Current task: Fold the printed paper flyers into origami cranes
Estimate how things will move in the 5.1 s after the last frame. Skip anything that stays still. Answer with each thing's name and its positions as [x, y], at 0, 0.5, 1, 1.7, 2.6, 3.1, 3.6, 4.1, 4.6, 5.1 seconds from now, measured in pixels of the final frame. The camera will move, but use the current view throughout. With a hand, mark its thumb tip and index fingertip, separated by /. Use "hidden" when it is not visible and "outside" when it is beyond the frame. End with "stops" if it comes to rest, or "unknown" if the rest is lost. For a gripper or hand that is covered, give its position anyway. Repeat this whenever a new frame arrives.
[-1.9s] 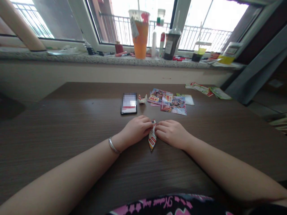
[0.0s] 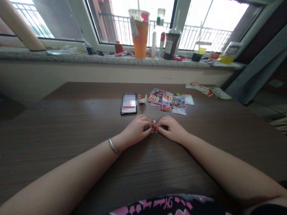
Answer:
right hand: [156, 128]/[157, 131] [156, 127]/[160, 130] [158, 127]/[159, 129] [157, 130]/[158, 132] [158, 128]/[161, 129] [158, 127]/[162, 129] [157, 123]/[160, 126] [158, 123]/[161, 125] [158, 123]/[159, 124] [156, 128]/[157, 126]

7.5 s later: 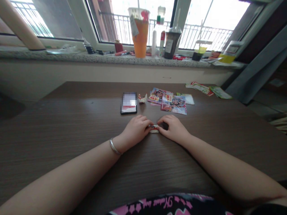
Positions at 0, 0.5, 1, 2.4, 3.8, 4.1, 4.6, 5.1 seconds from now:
right hand: [158, 128]/[158, 126] [157, 130]/[158, 128] [157, 131]/[158, 130] [157, 127]/[157, 126] [158, 131]/[157, 132] [157, 133]/[157, 133] [159, 130]/[159, 129] [157, 130]/[157, 129]

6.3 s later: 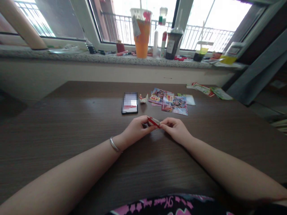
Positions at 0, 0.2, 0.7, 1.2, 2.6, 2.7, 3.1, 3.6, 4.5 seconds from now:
folded printed paper crane: [154, 122] [155, 121] [155, 122] [153, 126] [158, 126] [158, 128] [158, 131] [158, 135] [157, 134]
left hand: [157, 127]/[156, 125] [157, 128]/[158, 125] [156, 125]/[156, 129] [156, 123]/[153, 129] [159, 129]/[156, 132] [159, 130]/[157, 134] [159, 133]/[156, 137] stops
right hand: [159, 126]/[159, 127] [159, 125]/[159, 127] [158, 127]/[158, 130] [157, 131]/[158, 135] [161, 125]/[160, 124] [161, 125]/[161, 124] [161, 128]/[162, 124] [160, 133]/[162, 127] [162, 132]/[162, 129]

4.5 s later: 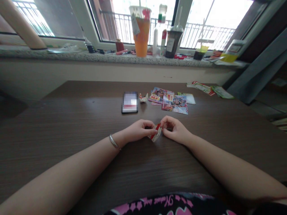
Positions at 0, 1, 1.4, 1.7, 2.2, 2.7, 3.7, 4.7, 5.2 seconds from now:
folded printed paper crane: [156, 133] [156, 132] [155, 130] [154, 129] [154, 129] [154, 129] [153, 128] [155, 123] [155, 122]
left hand: [159, 132]/[154, 135] [160, 131]/[154, 134] [158, 129]/[152, 133] [158, 129]/[153, 132] [159, 128]/[154, 131] [159, 128]/[155, 131] [159, 126]/[153, 130] [157, 125]/[155, 127] [158, 124]/[157, 121]
right hand: [161, 131]/[161, 128] [162, 129]/[161, 130] [161, 128]/[160, 130] [161, 127]/[159, 129] [161, 127]/[160, 128] [160, 127]/[160, 129] [159, 128]/[160, 131] [156, 128]/[158, 129] [156, 126]/[159, 128]

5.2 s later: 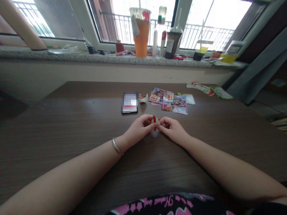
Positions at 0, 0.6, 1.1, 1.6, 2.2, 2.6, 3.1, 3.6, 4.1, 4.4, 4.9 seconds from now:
left hand: [158, 125]/[157, 122] [157, 127]/[156, 127] [156, 127]/[155, 129] [156, 127]/[155, 130] [155, 127]/[158, 127] [153, 126]/[152, 124] [152, 124]/[154, 126] [157, 130]/[156, 124] [154, 125]/[156, 125] [152, 122]/[154, 123] [150, 119]/[150, 122]
right hand: [156, 127]/[159, 128] [157, 126]/[160, 127] [155, 130]/[161, 128] [159, 124]/[159, 124] [160, 123]/[160, 125] [160, 126]/[161, 125] [159, 126]/[161, 127] [159, 125]/[159, 125] [159, 126]/[159, 126] [161, 124]/[162, 125] [164, 119]/[168, 120]

